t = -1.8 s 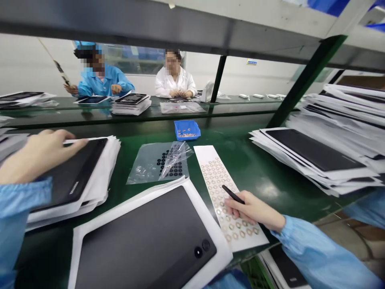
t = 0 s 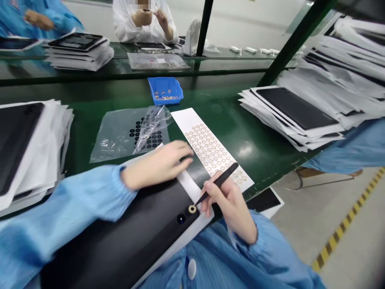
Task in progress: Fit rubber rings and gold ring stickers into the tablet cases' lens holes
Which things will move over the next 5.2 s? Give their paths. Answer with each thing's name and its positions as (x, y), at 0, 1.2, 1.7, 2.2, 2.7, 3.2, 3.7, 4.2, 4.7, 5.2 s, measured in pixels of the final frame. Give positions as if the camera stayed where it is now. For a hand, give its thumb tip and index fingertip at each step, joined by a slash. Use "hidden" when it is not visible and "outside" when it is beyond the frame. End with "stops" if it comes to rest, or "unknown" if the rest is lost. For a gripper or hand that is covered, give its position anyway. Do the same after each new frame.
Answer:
black tweezers: (218, 183) (220, 190) (221, 190) (220, 190) (221, 191) (221, 190) (222, 191) (223, 198) (222, 199) (226, 201)
black tablet case on white liner: (123, 229) (122, 216) stops
left hand: (191, 160)/(193, 157) (180, 232)/(191, 220) (180, 231)/(191, 219) (181, 229)/(192, 218) (181, 232)/(191, 219) (181, 228)/(191, 216) (182, 227)/(192, 213) stops
right hand: (204, 180)/(206, 189) (204, 187)/(206, 198) (206, 187)/(206, 198) (205, 188)/(206, 198) (205, 188)/(207, 199) (203, 189)/(206, 199) (204, 191)/(206, 201) (210, 195)/(209, 202) (212, 195)/(212, 200) (209, 199)/(210, 203)

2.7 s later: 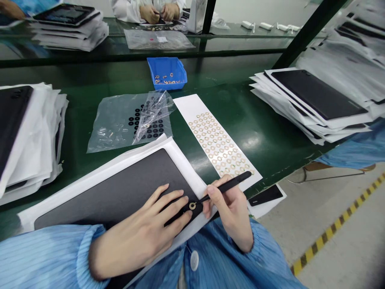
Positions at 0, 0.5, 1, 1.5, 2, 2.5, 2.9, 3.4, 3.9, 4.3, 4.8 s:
black tweezers: (226, 186) (226, 185) (227, 186) (228, 195) (228, 195) (231, 197) (234, 201) (233, 214) (181, 19) (154, 55) (147, 76)
gold ring sticker: (192, 206) (192, 205) (194, 204) (194, 203) (193, 204) (192, 204) (192, 206) (191, 228) (164, 52) hidden hidden
left hand: (182, 229)/(193, 214) (182, 225)/(193, 211) (183, 224)/(194, 208) (184, 222)/(194, 207) (184, 220)/(196, 206) (183, 219)/(195, 208) (180, 220)/(194, 208) (176, 214)/(185, 204) (178, 218)/(188, 205) (174, 221)/(185, 203) (110, 127)/(101, 115)
right hand: (208, 183)/(210, 194) (206, 184)/(209, 195) (207, 186)/(209, 196) (214, 190)/(212, 197) (216, 190)/(216, 196) (213, 195)/(214, 199) (212, 198)/(213, 201) (221, 210)/(221, 214) (168, 36)/(169, 33) (152, 64)/(150, 65) (143, 86)/(146, 89)

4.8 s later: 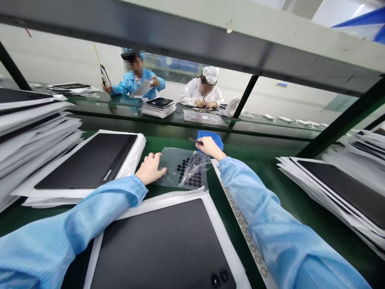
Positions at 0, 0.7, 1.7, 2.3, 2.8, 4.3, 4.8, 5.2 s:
black tweezers: (199, 142) (210, 136) (185, 160) (188, 157) (187, 157) (237, 258) (231, 259) outside
clear plastic sheet of black rubber rings: (180, 169) (181, 169) (172, 164) (180, 163) (181, 162) (181, 166) stops
black rubber ring: hidden hidden hidden hidden hidden (223, 274) (224, 273) (231, 270)
left hand: (165, 167)/(163, 157) (164, 164)/(160, 163) (170, 156)/(172, 159) (178, 157)/(177, 158) (178, 159)/(177, 159) (205, 216)/(202, 218) (206, 217)/(205, 223) (209, 256)/(228, 272)
right hand: (195, 147)/(196, 148) (209, 142)/(209, 137) (181, 164)/(182, 166) (182, 163)/(181, 165) (182, 163)/(184, 167) (227, 275)/(230, 281) (224, 268)/(236, 278) (260, 274)/(248, 283)

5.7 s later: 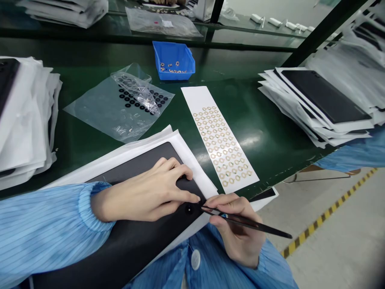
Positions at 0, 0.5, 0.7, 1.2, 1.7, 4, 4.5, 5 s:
black tweezers: (247, 222) (245, 219) (245, 217) (245, 216) (246, 216) (207, 99) (194, 108) (247, 83)
black tablet case on white liner: (5, 84) (5, 84) (5, 84) (5, 84) (5, 84) (81, 170) (135, 204) (135, 204)
left hand: (180, 196)/(199, 203) (179, 197)/(199, 203) (179, 196)/(198, 203) (179, 196)/(199, 202) (180, 196)/(197, 201) outside unknown
right hand: (212, 215)/(218, 213) (214, 212)/(219, 212) (212, 210)/(218, 211) (213, 210)/(218, 211) (214, 207)/(219, 209) (186, 97)/(191, 112) (175, 111)/(183, 121) (236, 65)/(235, 88)

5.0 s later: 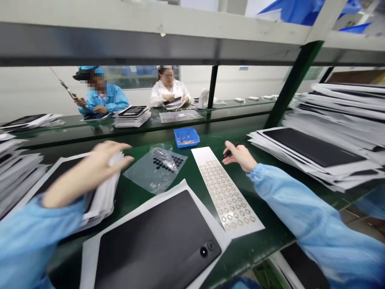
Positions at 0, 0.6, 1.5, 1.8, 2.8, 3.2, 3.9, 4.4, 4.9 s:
black tweezers: (232, 149) (221, 153) (236, 221) (235, 222) (236, 222) (244, 238) (244, 236) (246, 239) (243, 240)
black tablet case on white liner: (155, 245) (155, 245) (158, 255) (155, 246) (156, 241) (158, 238) (160, 235) (163, 232) (160, 236)
gold ring sticker: hidden hidden (211, 240) (211, 241) (211, 240) (211, 241) (210, 240) (211, 240) (213, 254)
left hand: (135, 154)/(131, 150) (205, 185)/(206, 176) (200, 220)/(206, 219) (198, 264)/(210, 259) (198, 261)/(211, 257) (200, 259)/(213, 251) (199, 253)/(212, 246) (196, 245)/(209, 242) (195, 246)/(207, 243)
right hand: (222, 140)/(225, 153) (212, 153)/(215, 155) (223, 218)/(223, 230) (221, 217)/(223, 231) (220, 218)/(223, 232) (223, 236)/(224, 239) (227, 236)/(227, 234) (225, 239)/(225, 237) (236, 241)/(233, 244)

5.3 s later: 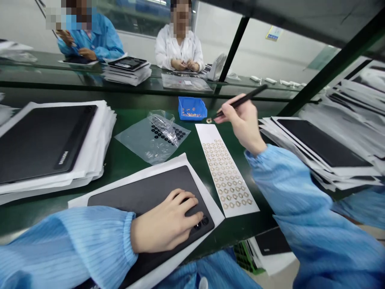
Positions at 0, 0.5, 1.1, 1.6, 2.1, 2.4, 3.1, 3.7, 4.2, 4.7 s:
black tweezers: (241, 101) (192, 96) (167, 127) (165, 128) (170, 124) (166, 125) (164, 127) (168, 124) (171, 116) (216, 207)
clear plastic sheet of black rubber rings: (153, 138) (153, 138) (150, 137) (150, 141) (155, 135) (155, 135) (161, 135) stops
left hand: (188, 222)/(202, 217) (191, 226)/(201, 217) (178, 176)/(177, 179) (145, 147)/(137, 156) (144, 125)/(150, 130) (151, 126)/(153, 129) (155, 126)/(155, 128) (151, 127)/(150, 127) (149, 125)/(145, 125) (184, 195)/(186, 201)
right hand: (219, 104)/(221, 108) (189, 105)/(186, 108) (165, 135)/(168, 135) (164, 137)/(168, 136) (164, 132)/(168, 134) (163, 130)/(168, 133) (160, 132)/(160, 136) (159, 128)/(166, 135) (170, 132)/(172, 135) (208, 217)/(212, 226)

